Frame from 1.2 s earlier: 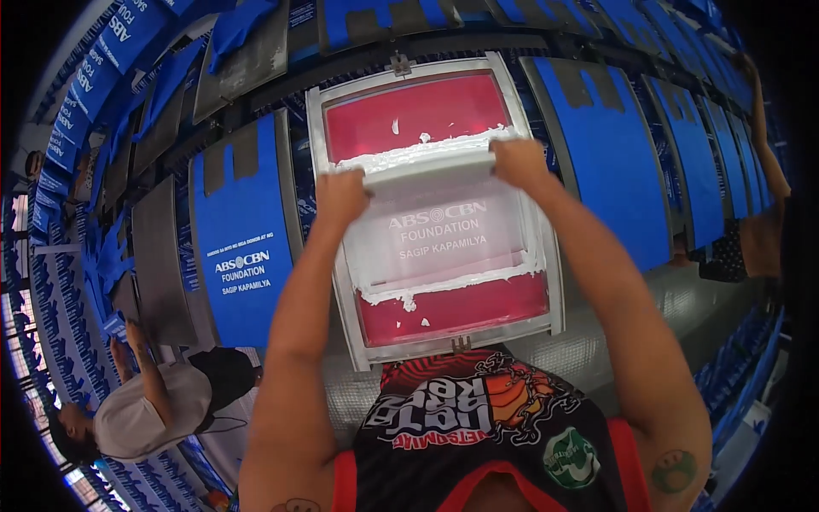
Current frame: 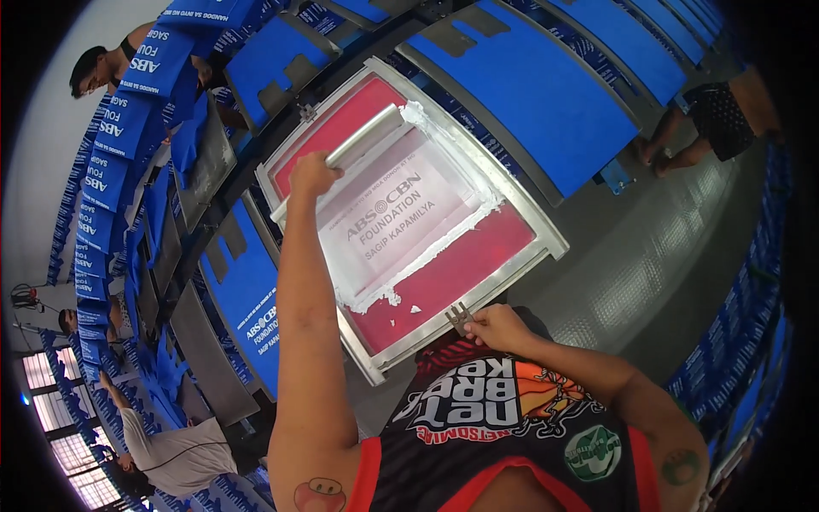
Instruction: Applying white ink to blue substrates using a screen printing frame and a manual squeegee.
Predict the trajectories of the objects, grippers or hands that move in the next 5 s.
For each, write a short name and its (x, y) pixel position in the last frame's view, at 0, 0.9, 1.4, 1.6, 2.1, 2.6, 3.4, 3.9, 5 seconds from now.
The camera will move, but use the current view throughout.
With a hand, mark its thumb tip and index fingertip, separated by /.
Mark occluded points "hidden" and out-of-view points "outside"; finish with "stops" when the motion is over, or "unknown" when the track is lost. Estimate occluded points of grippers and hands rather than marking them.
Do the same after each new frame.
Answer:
metal squeegee: (343, 163) (357, 193) (312, 248) (321, 251) (442, 138) (471, 117) (574, 113) (576, 135) (546, 110)
red screen printing frame: (403, 220) (391, 218) (396, 211) (405, 201) (527, 117) (535, 103) (542, 97) (528, 98) (528, 98)
left hand: (339, 174)/(330, 160) (353, 201)/(352, 185) (305, 247)/(305, 246) (306, 253)/(308, 255) (427, 136)/(421, 140) (465, 115)/(454, 124) (573, 126)/(561, 114) (549, 167)/(540, 155) (504, 151)/(501, 139)
right hand: (468, 328)/(467, 331) (463, 325)/(466, 329) (511, 203)/(528, 204) (522, 191)/(523, 207) (626, 123)/(622, 139) (620, 101)/(620, 116) (614, 199)/(612, 203) (612, 111)/(608, 105) (581, 83)/(579, 85)

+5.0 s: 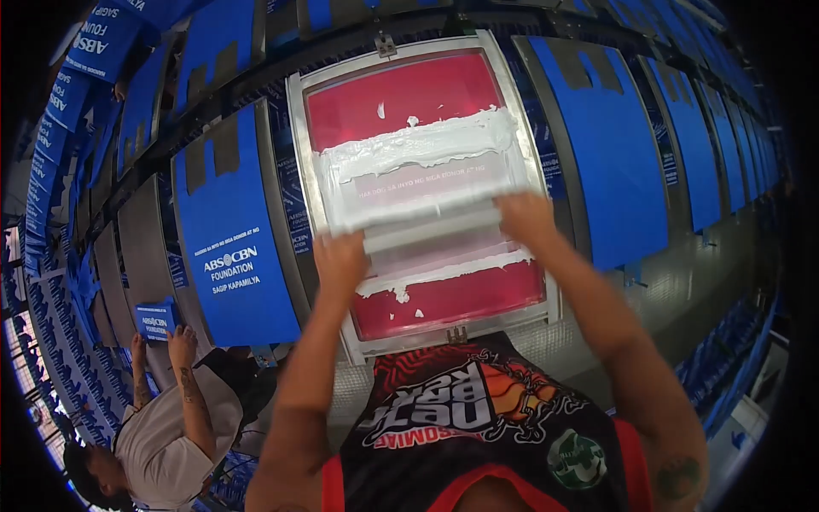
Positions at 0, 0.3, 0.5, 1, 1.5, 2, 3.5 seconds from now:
metal squeegee: (431, 228) (416, 144) (404, 128) (400, 124) (441, 274) (428, 191) (552, 165)
red screen printing frame: (420, 198) (420, 198) (420, 198) (432, 220) (440, 202) (436, 204) (596, 171)
left hand: (357, 254)/(359, 241) (386, 158)/(378, 138) (394, 144)/(386, 122) (388, 139)/(386, 111) (415, 272)/(425, 254) (410, 193)/(416, 184) (554, 165)/(533, 160)
right hand: (505, 210)/(502, 209) (480, 146)/(479, 117) (471, 310)/(485, 319) (455, 357)/(448, 357) (451, 338)/(448, 342) (452, 344)/(455, 348) (666, 208)/(652, 218)

